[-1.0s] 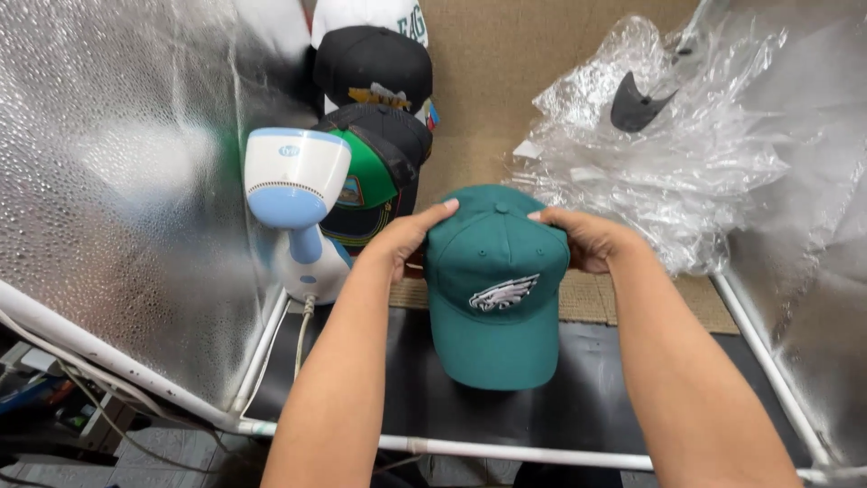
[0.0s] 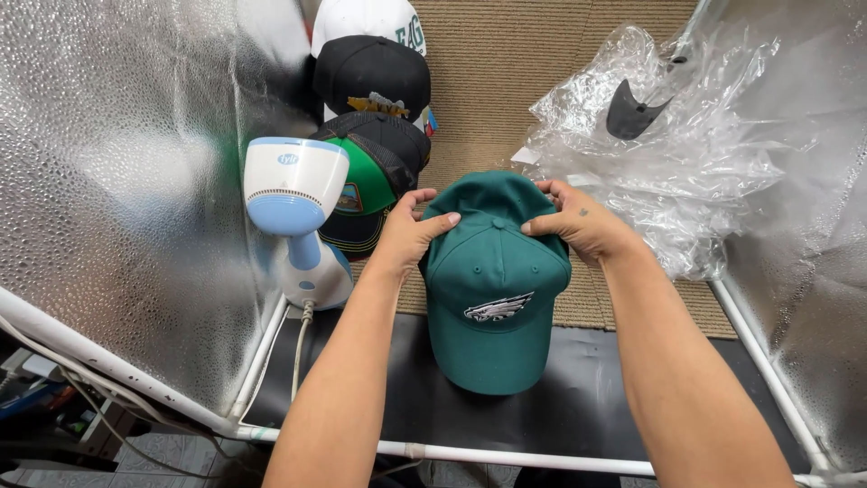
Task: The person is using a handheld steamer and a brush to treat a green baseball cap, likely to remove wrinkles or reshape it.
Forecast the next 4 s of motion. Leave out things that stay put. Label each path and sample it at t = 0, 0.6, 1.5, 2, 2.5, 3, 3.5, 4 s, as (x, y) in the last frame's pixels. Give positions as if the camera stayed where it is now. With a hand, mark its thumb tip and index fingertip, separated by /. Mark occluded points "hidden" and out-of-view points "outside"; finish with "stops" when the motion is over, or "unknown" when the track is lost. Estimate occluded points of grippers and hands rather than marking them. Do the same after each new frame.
green baseball cap with eagle logo: (494, 287) (501, 287) (502, 302) (490, 280) (526, 259) (526, 273) (521, 267) (497, 254)
left hand: (462, 215)/(434, 193) (492, 243)/(484, 225) (496, 164)/(498, 169) (462, 175)/(456, 174) (430, 160)/(431, 173) (440, 181)/(443, 196) (431, 173)/(432, 170) (432, 172)/(427, 165)
right hand: (518, 231)/(523, 192) (527, 203)/(531, 206) (560, 208)/(552, 167) (565, 190)/(555, 182) (644, 195)/(587, 172) (633, 234)/(582, 211) (615, 220)/(574, 217) (567, 237)/(571, 233)

